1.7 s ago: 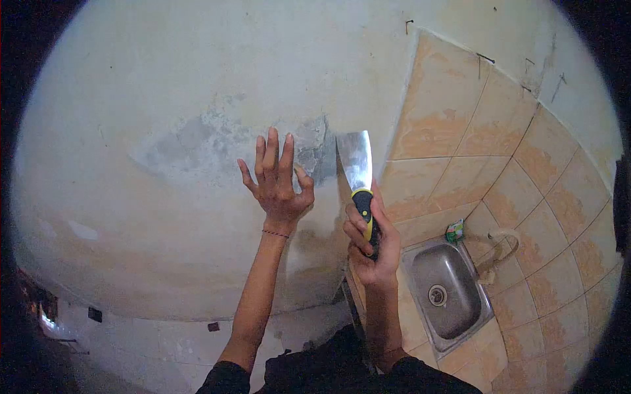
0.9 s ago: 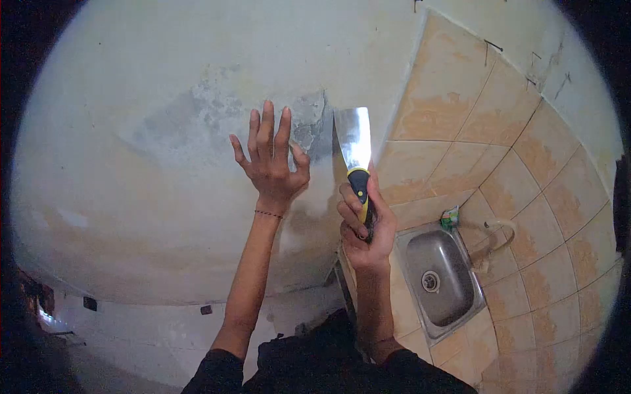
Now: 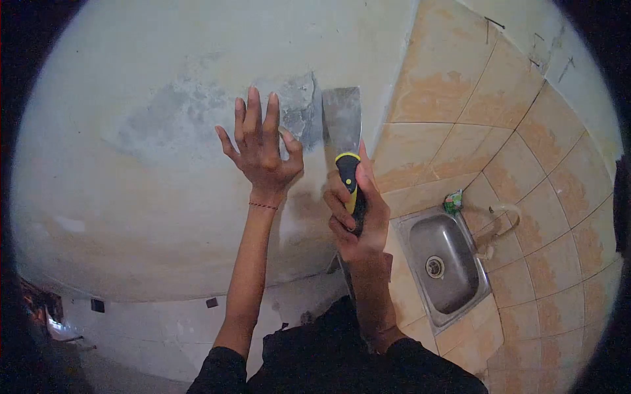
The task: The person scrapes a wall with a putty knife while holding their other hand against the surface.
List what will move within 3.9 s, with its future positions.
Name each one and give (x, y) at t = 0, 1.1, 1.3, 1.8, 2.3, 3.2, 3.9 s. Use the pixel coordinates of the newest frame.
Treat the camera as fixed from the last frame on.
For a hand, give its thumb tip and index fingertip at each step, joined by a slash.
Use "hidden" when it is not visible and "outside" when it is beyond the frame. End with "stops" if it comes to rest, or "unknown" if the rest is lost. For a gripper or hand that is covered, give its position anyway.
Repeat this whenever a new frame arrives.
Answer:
putty knife with black and yellow handle: hidden (343, 159) (351, 152) (352, 150) (354, 152) (351, 170) (339, 172)

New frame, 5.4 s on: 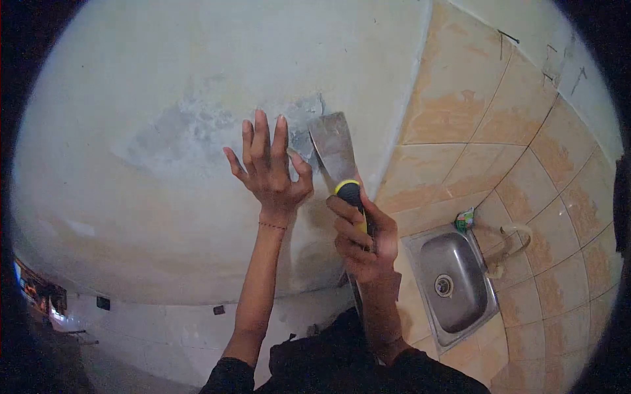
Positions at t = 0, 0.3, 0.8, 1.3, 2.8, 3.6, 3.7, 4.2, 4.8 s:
putty knife with black and yellow handle: (346, 184) (370, 201) (357, 194) (360, 192) (363, 192) (363, 192) (363, 185) (361, 188) (347, 186)
right hand: (370, 196)/(355, 196) (384, 214)/(379, 183) (375, 204)/(374, 170) (380, 199)/(376, 168) (382, 200)/(377, 169) (379, 197)/(377, 167) (380, 196)/(377, 163) (381, 197)/(376, 165) (342, 207)/(359, 169)

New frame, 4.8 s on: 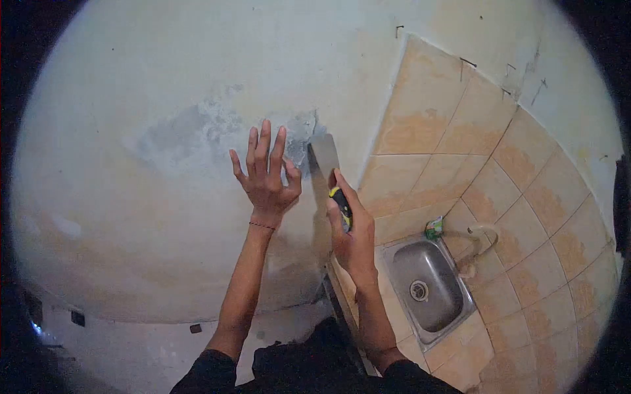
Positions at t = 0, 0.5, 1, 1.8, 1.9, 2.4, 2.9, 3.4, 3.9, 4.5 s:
putty knife with black and yellow handle: (334, 185) (340, 197) (344, 194) (331, 190) stops
right hand: (331, 202)/(344, 171) (338, 200)/(324, 195) (355, 203)/(348, 211) (346, 198)/(340, 194) (351, 197)/(346, 198) (349, 196)/(349, 209) (352, 196)/(350, 209) (349, 196)/(350, 212) (351, 197)/(348, 203) (349, 196)/(343, 193)

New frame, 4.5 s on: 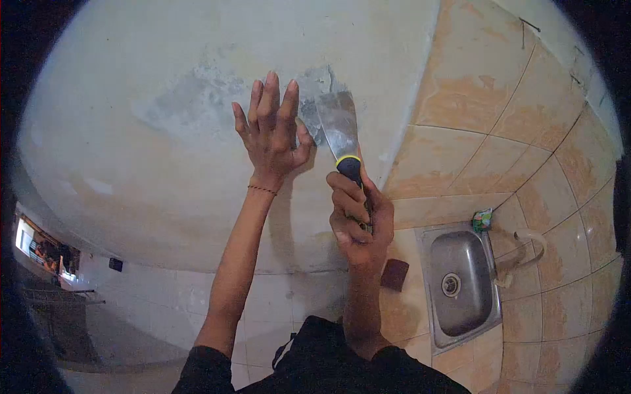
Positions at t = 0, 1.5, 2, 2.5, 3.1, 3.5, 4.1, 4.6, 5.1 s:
right hand: (369, 172)/(358, 168) (366, 173)/(355, 187) (368, 168)/(357, 171) (367, 172)/(358, 179) (369, 170)/(366, 188) (369, 172)/(365, 190) (373, 172)/(364, 181) (370, 171)/(365, 184) (370, 169)/(366, 186)

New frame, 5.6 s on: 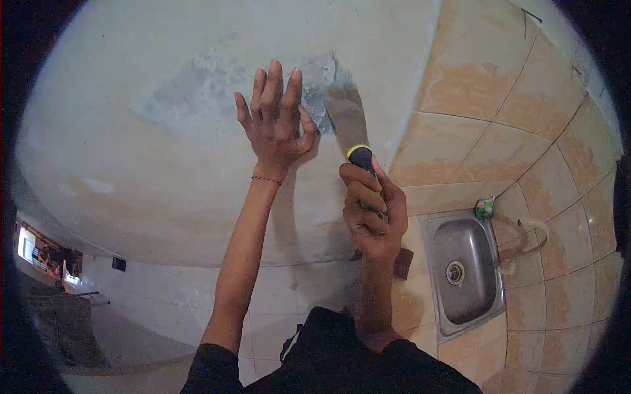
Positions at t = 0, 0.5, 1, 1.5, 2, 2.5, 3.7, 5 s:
putty knife with black and yellow handle: (358, 149) (360, 150) (360, 149) (360, 148) (389, 168) (385, 144) (360, 171) (367, 168)
right hand: (378, 158)/(374, 175) (378, 159)/(376, 177) (378, 158)/(376, 174) (379, 155)/(374, 173) (379, 183)/(386, 150) (372, 163)/(375, 124) (379, 185)/(371, 174) (387, 184)/(383, 188)

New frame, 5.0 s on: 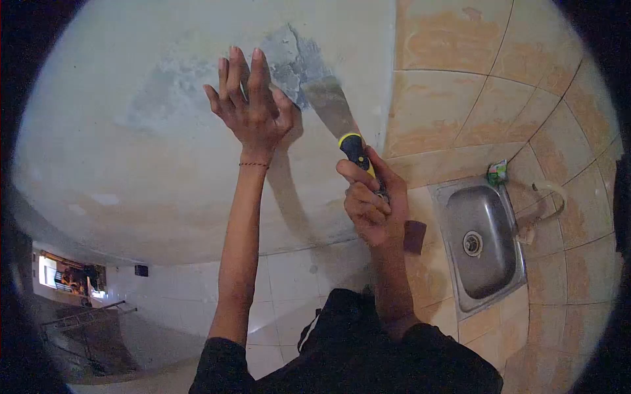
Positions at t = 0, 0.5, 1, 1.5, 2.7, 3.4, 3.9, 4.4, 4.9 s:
putty knife with black and yellow handle: (349, 138) (347, 133) (346, 131) (345, 133) (342, 137) (337, 132) (349, 139) (340, 136) (334, 132)
right hand: (374, 152)/(368, 157) (372, 147)/(364, 149) (373, 145)/(362, 143) (372, 146)/(357, 130) (366, 152)/(359, 159) (362, 145)/(353, 152) (381, 150)/(350, 131) (335, 152)/(341, 129) (350, 136)/(330, 145)

